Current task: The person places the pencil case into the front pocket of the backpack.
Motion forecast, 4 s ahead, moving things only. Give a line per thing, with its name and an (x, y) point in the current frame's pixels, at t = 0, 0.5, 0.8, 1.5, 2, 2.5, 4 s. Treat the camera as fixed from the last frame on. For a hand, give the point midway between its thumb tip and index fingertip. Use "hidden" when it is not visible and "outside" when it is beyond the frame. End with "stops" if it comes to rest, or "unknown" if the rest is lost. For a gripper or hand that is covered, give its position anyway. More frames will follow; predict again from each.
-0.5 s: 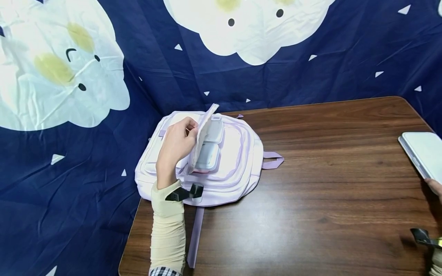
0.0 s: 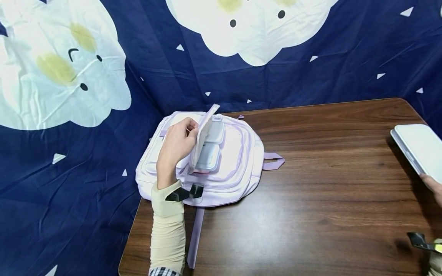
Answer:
white pencil case: hidden (415, 144) (406, 141) (383, 132) (362, 128) (344, 126) hidden

